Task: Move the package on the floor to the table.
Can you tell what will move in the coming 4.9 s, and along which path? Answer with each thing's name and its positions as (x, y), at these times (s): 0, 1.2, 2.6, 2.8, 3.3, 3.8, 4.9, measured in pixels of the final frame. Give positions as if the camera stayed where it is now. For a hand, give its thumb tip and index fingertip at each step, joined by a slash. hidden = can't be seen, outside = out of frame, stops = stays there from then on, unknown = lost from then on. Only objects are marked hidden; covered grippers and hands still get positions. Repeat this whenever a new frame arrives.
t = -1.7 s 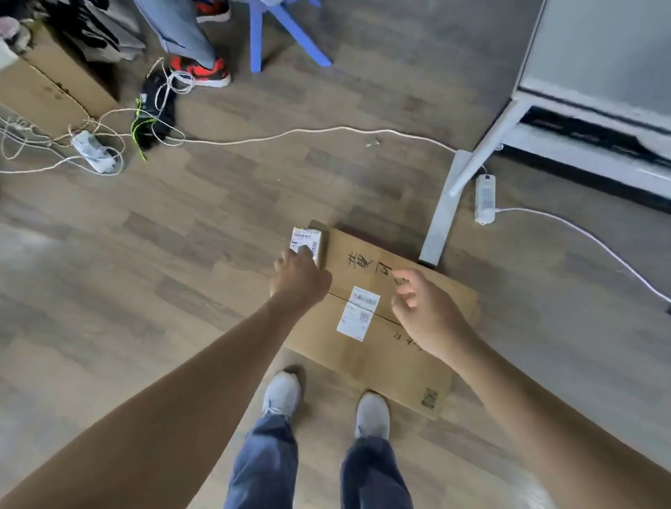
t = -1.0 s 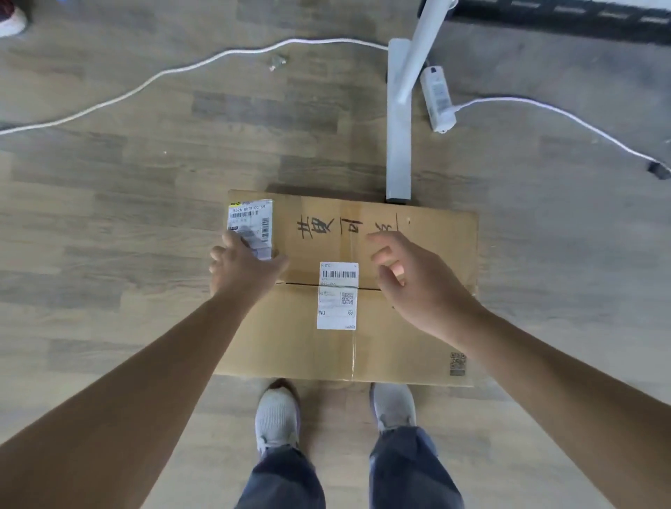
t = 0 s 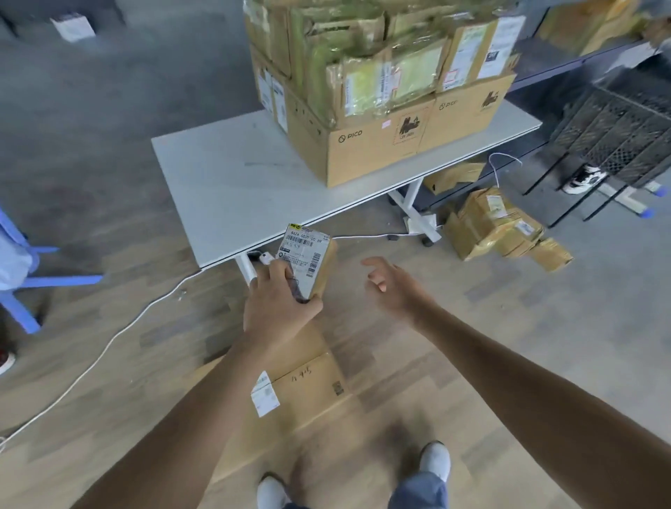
small cardboard package with white label: (306, 260) (554, 85) (524, 30) (520, 29) (524, 26) stops
left hand: (317, 298)/(289, 277) (565, 119)/(530, 91) (522, 30)/(515, 9) (504, 41)/(507, 9) (506, 46)/(502, 5) (504, 43)/(498, 6) (507, 2)/(482, 6)
right hand: (369, 284)/(363, 264) (589, 79)/(578, 71) (516, 35)/(525, 17) (511, 47)/(516, 23) (520, 41)/(520, 10) (518, 44)/(523, 3) (511, 29)/(500, 22)

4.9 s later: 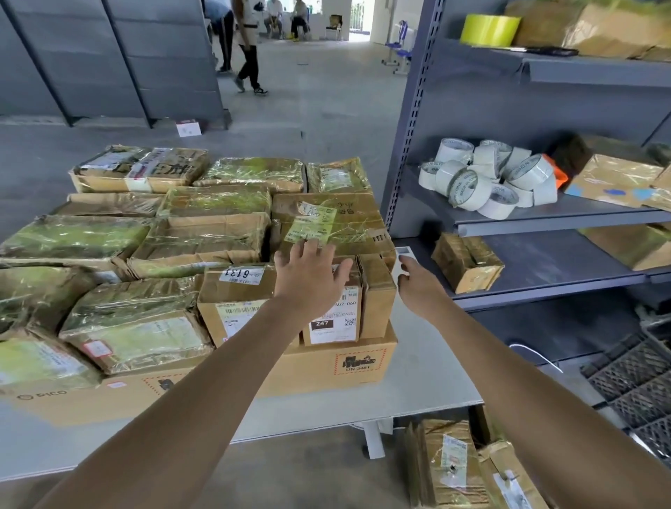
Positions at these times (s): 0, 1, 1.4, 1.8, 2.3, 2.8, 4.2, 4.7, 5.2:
small cardboard package with white label: (376, 293) (376, 293) (376, 293) (376, 293) (376, 293) (376, 293) (387, 297) stops
left hand: (346, 260)/(330, 247) (218, 260)/(219, 247) (5, 294)/(16, 275) outside outside outside (372, 306)/(360, 269) (378, 300)/(377, 262) (365, 313)/(365, 251)
right hand: (401, 275)/(396, 257) (360, 236)/(350, 225) (188, 277)/(183, 260) (141, 322)/(146, 295) (184, 318)/(169, 302) (171, 314)/(165, 302) (385, 271)/(393, 272) (403, 263)/(399, 272) (394, 270)/(381, 249)

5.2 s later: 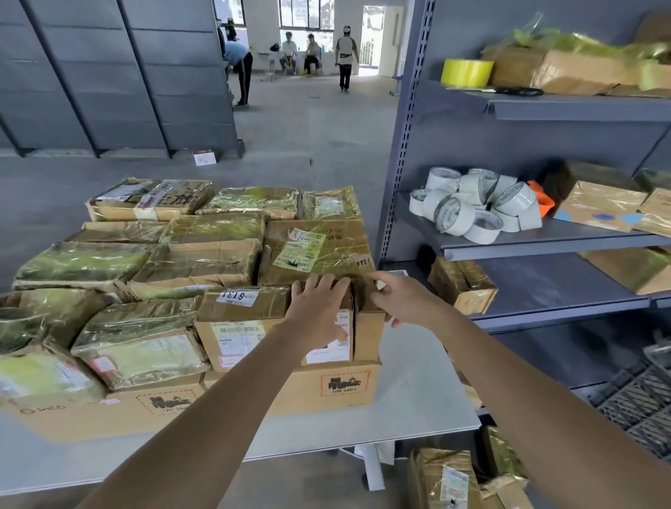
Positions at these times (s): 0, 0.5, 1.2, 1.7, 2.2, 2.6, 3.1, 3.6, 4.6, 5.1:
left hand: (346, 334)/(347, 274) (312, 343)/(315, 271) (319, 339)/(317, 273) (352, 330)/(346, 277) (368, 322)/(354, 270) (369, 320)/(358, 271) (373, 326)/(365, 269) (381, 313)/(370, 255) (2, 332)/(1, 304) outside
right hand: (373, 293)/(363, 273) (366, 291)/(362, 272) (361, 287)/(362, 270) (387, 277)/(387, 281) (373, 263)/(372, 272) (370, 266)/(361, 274) (377, 281)/(358, 293) (391, 266)/(382, 263) (48, 309)/(73, 282) (25, 281)/(43, 260)

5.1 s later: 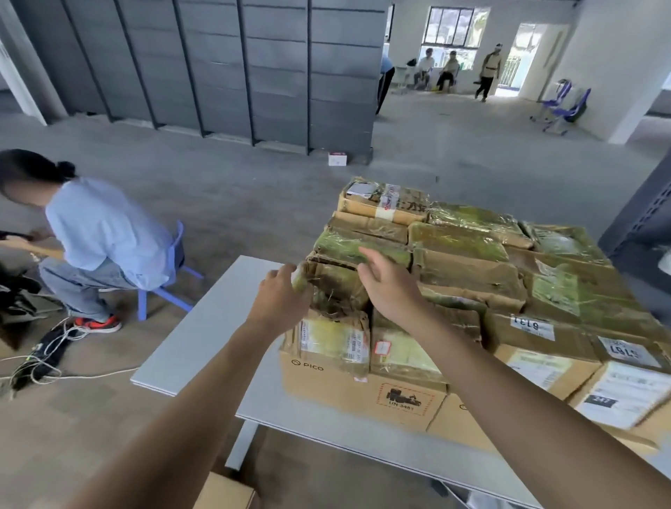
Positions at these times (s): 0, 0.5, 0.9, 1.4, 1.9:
left hand: (309, 284)/(292, 264) (306, 283)/(315, 267) (303, 267)/(309, 266) (300, 258)/(302, 257) (320, 250)/(324, 233)
right hand: (361, 262)/(361, 245) (330, 262)/(337, 244) (324, 270)/(335, 249) (325, 271)/(337, 247) (368, 273)/(384, 253)

